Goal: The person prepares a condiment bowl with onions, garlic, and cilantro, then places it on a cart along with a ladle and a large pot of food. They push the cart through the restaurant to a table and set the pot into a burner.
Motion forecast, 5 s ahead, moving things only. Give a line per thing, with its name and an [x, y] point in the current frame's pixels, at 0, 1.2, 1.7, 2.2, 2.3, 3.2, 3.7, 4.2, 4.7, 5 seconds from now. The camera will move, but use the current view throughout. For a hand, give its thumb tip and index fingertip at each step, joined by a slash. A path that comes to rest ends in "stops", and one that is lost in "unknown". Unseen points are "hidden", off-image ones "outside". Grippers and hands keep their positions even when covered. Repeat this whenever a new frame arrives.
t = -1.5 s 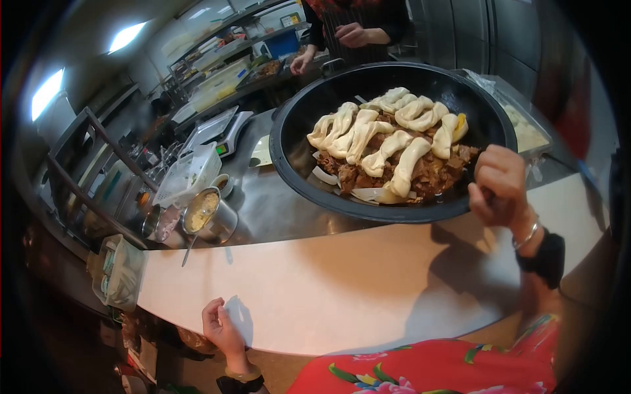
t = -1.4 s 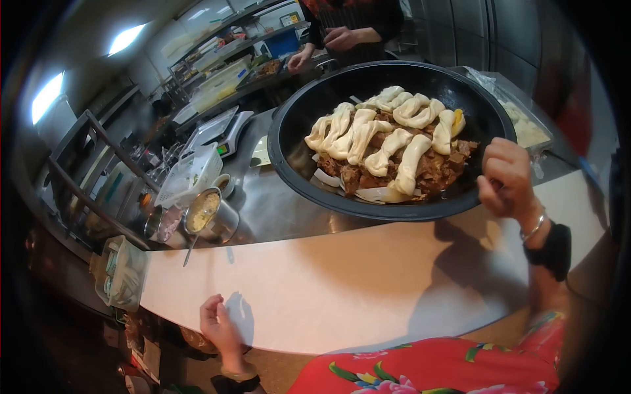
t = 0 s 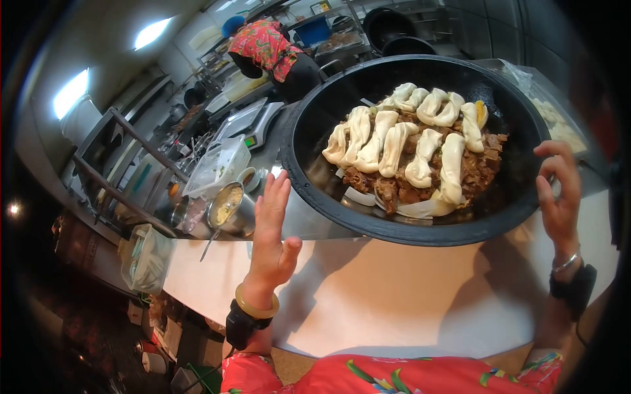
large black wok of meat and dough strips: [414, 150] [427, 150] [418, 154] [410, 151] [413, 145] [429, 154] [403, 157] [404, 164] [423, 162] [432, 157]
left hand: [302, 240]/[287, 180] [309, 241]/[295, 187] [317, 237]/[296, 189] [319, 231]/[293, 186] stops
right hand: [545, 178]/[548, 179] [544, 183]/[548, 177] [550, 186]/[546, 175] [541, 192]/[540, 179] [537, 197]/[538, 182] [543, 191]/[541, 175] [481, 147]/[488, 161] [544, 169]/[540, 181] [550, 173]/[547, 186] [550, 175]/[547, 186]

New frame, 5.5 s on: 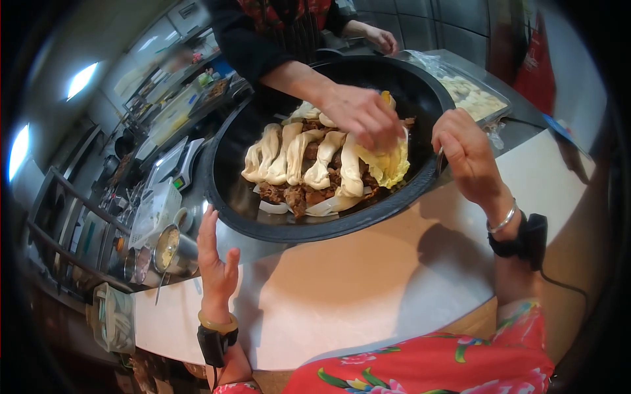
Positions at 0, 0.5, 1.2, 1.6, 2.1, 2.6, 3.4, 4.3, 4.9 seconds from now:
large black wok of meat and dough strips: [327, 153] [328, 152] [328, 148] [326, 154] [320, 153] [329, 142] [334, 152] [325, 149] [373, 164]
right hand: [443, 136]/[447, 144] [443, 136]/[447, 145] [443, 137]/[446, 145] [442, 135]/[445, 147] [434, 143]/[441, 148] [442, 132]/[428, 109] [436, 60]/[430, 68] [447, 118]/[443, 123] [433, 154]/[443, 158]

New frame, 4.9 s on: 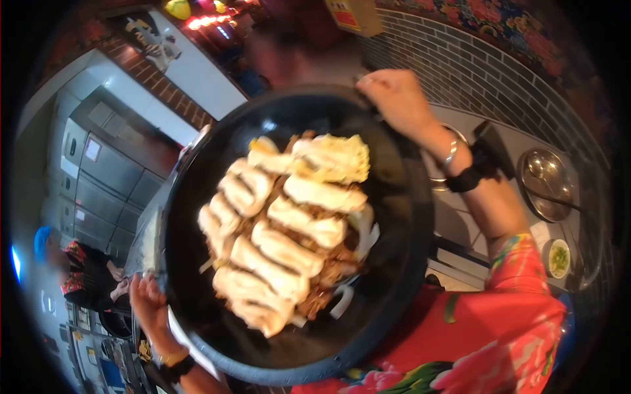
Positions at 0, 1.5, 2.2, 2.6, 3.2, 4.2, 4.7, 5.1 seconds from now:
large black wok of meat and dough strips: [294, 231] [318, 183] [321, 165] [303, 167] [244, 257] [285, 376] outside outside
gray serving cart: [493, 212] [493, 212] [349, 297] [331, 296] [280, 388] outside outside outside
long steel ladle: [572, 206] [572, 206] [572, 206] [359, 356] outside outside [298, 378] outside
left hand: [133, 273]/[147, 273] [241, 290]/[259, 296] [269, 238]/[270, 239] [273, 316]/[267, 296] outside/[231, 391] [230, 393]/[228, 384] [225, 385]/[225, 376] outside
right hand: [360, 83]/[360, 89] [413, 153]/[432, 133] outside/[500, 393] outside outside outside outside outside

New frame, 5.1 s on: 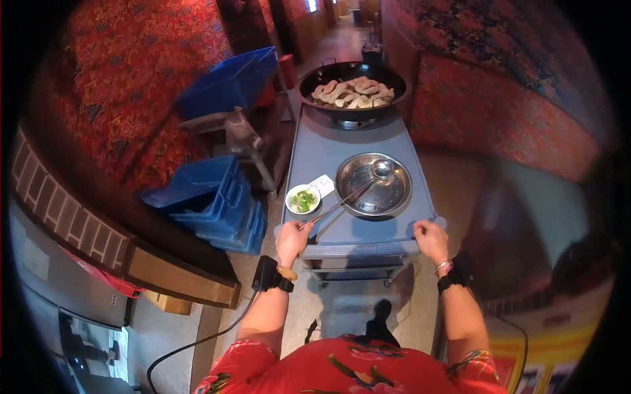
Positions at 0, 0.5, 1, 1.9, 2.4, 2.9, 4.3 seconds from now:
large black wok of meat and dough strips: [353, 93] [346, 97] [343, 99] [317, 94] [339, 89] [353, 92] [399, 88]
gray serving cart: [357, 177] [335, 159] [324, 164] [281, 145] [303, 119] [327, 116] [389, 98]
long steel ladle: [350, 195] [332, 173] [324, 181] [277, 160] [292, 132] [316, 119] [381, 95]
left hand: [312, 226]/[303, 233] [306, 191]/[300, 199] [301, 205]/[294, 205] [267, 183]/[265, 184] [282, 165]/[280, 168] [305, 152]/[303, 155] [370, 116]/[368, 119]
right hand: [420, 231]/[418, 228] [385, 204]/[388, 207] [377, 204]/[383, 207] [326, 187]/[337, 193] [331, 151]/[340, 161] [352, 146]/[359, 152] [407, 120]/[409, 122]

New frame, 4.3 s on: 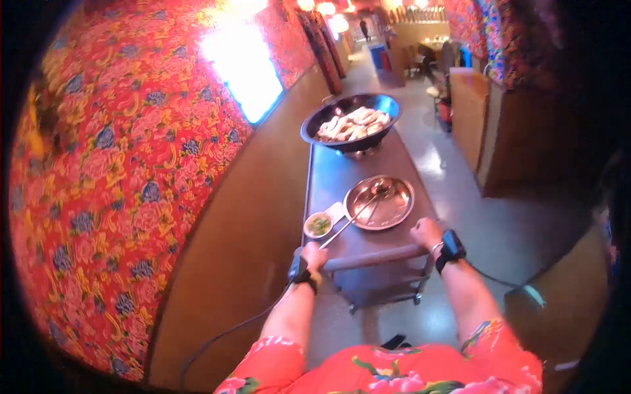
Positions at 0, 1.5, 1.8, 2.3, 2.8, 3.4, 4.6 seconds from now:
large black wok of meat and dough strips: [351, 123] [351, 54] stops
gray serving cart: [363, 195] [356, 71] [355, 63] stops
long steel ladle: [355, 216] [356, 76] [353, 68] stops
left hand: [326, 253]/[319, 254] [348, 82]/[345, 85] [348, 75]/[346, 77] [344, 69]/[343, 70] stops
right hand: [414, 232]/[416, 233] [377, 74]/[378, 75] [372, 66]/[373, 67] [366, 62]/[367, 64] [363, 63]/[364, 64] stops

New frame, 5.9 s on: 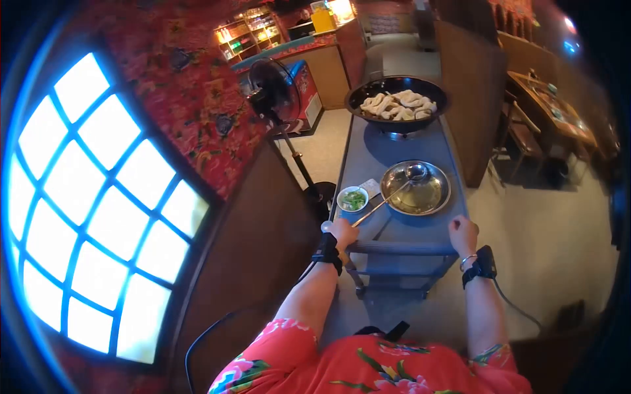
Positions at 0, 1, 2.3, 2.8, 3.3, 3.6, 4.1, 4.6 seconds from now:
large black wok of meat and dough strips: [397, 103] [391, 127] [404, 151] [430, 144] [483, 106] [507, 89] [530, 69] [552, 67]
gray serving cart: [399, 179] [386, 196] [377, 201] [398, 191] [452, 150] [482, 125] [513, 96] [545, 95]
long steel ladle: [386, 200] [377, 208] [360, 209] [388, 200] [442, 156] [473, 129] [506, 100] [535, 95]
left hand: [355, 230]/[345, 230] [353, 232]/[349, 230] [337, 215]/[343, 213] [358, 201]/[362, 200] [416, 157]/[419, 157] [446, 129]/[446, 129] [484, 99]/[482, 100] [517, 94]/[515, 94]
right hand: [452, 222]/[453, 223] [438, 237]/[441, 237] [383, 275]/[386, 278] [393, 257]/[397, 259] [459, 206]/[460, 210] [485, 167]/[486, 172] [522, 127]/[523, 132] [555, 118]/[555, 122]

